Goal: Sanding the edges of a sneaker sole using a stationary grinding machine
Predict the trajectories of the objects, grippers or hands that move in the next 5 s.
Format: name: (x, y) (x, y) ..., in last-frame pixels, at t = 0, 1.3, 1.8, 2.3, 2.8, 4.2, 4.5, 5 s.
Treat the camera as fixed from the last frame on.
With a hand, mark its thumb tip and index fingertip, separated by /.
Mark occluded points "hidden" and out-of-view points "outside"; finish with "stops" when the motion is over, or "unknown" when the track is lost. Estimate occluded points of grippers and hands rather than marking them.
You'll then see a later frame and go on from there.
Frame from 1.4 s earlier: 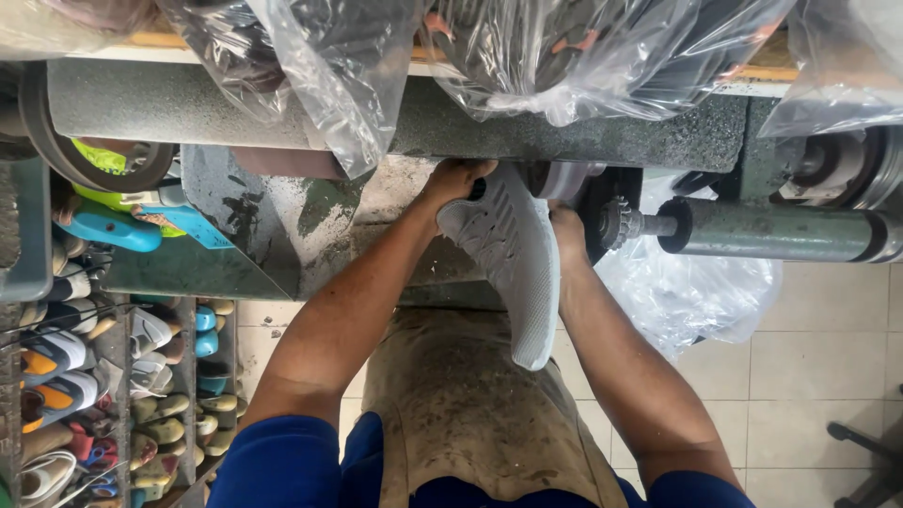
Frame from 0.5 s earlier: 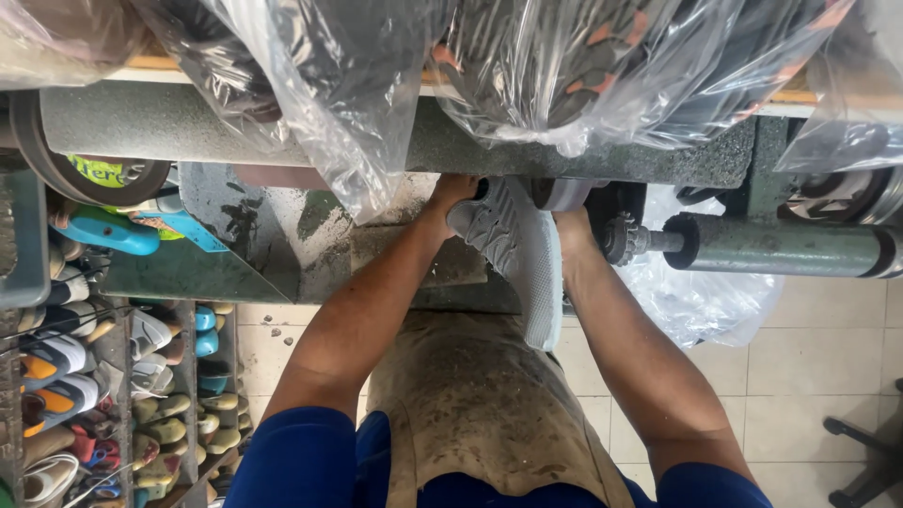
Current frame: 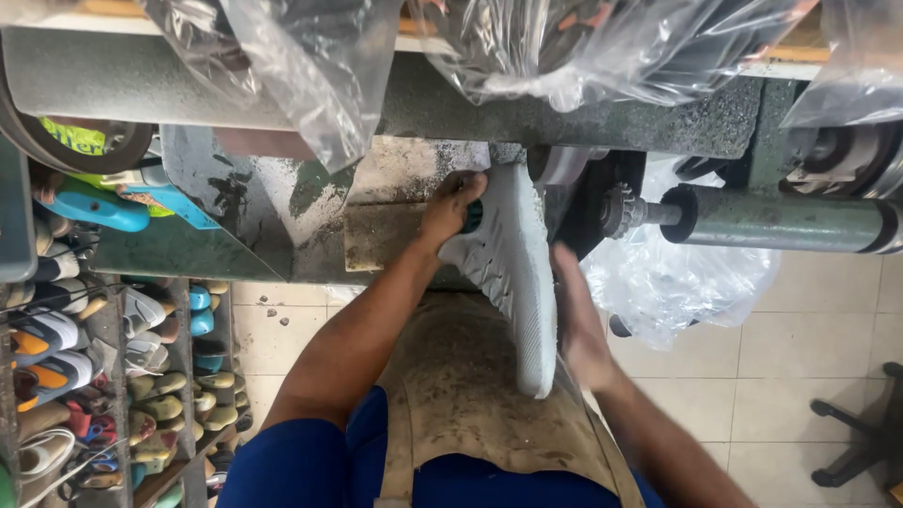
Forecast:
gray knit sneaker: (511, 264) (529, 260) (526, 223) (525, 225) (607, 328) (489, 284) (492, 270) (509, 238)
left hand: (471, 201)/(486, 179) (498, 171)/(479, 155) (496, 149)/(480, 145) (489, 147)/(477, 143) (516, 302)/(508, 242) (449, 371)/(447, 269) (466, 351)/(460, 245) (503, 306)/(491, 208)
right hand: (575, 351)/(562, 247) (515, 345)/(585, 276) (525, 296)/(576, 221) (509, 294)/(567, 216) (676, 377)/(704, 318) (538, 221)/(534, 176) (545, 206)/(525, 177) (558, 181)/(530, 162)

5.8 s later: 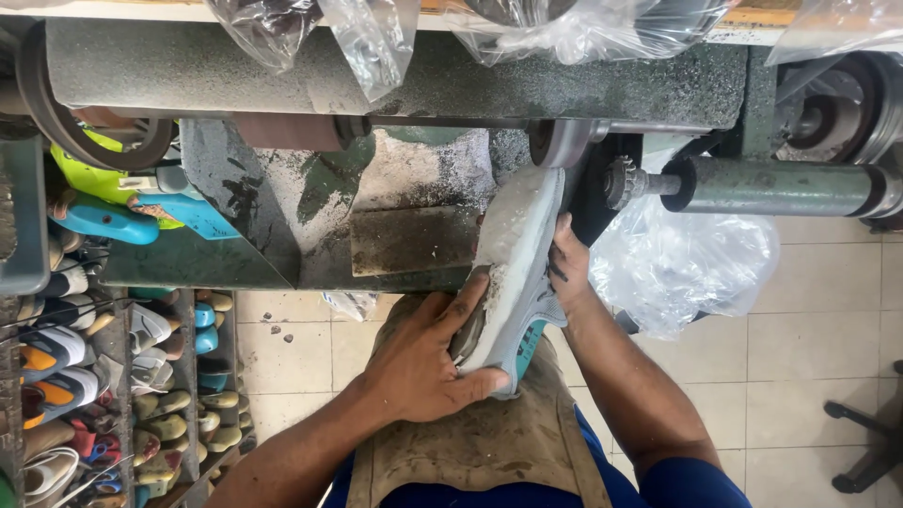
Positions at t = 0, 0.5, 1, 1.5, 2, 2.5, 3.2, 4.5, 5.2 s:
gray knit sneaker: (515, 275) (523, 232) (531, 201) (526, 244) (525, 283) (534, 212) (531, 216) (546, 207) (510, 271)
left hand: (501, 377)/(479, 272) (515, 303)/(496, 211) (540, 230)/(512, 165) (525, 304)/(497, 214) (522, 381)/(502, 257) (552, 267)/(519, 188) (544, 276)/(515, 196) (553, 234)/(519, 172) (458, 349)/(460, 267)
right hand: (564, 216)/(528, 208) (567, 162)/(532, 170) (561, 149)/(531, 142) (562, 174)/(522, 178) (570, 193)/(532, 218) (573, 163)/(517, 160) (574, 165)/(514, 166) (573, 134)/(540, 129) (577, 227)/(543, 201)

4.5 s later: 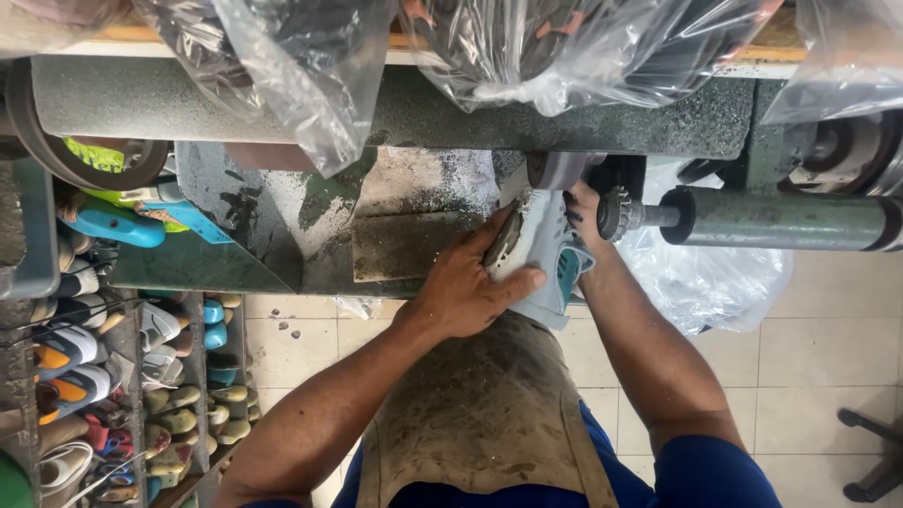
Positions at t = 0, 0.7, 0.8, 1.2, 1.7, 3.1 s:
gray knit sneaker: (539, 237) (504, 296) (490, 313) (512, 375) (510, 354) (518, 238)
left hand: (543, 271)/(512, 201) (445, 385)/(449, 299) (409, 356)/(405, 268) (418, 314)/(404, 289) (480, 317)/(451, 252) (502, 181)/(500, 156)
right hand: (570, 160)/(536, 154) (576, 248)/(543, 218) (579, 294)/(550, 225) (542, 433)/(587, 373) (508, 408)/(564, 384) (507, 296)/(555, 247)

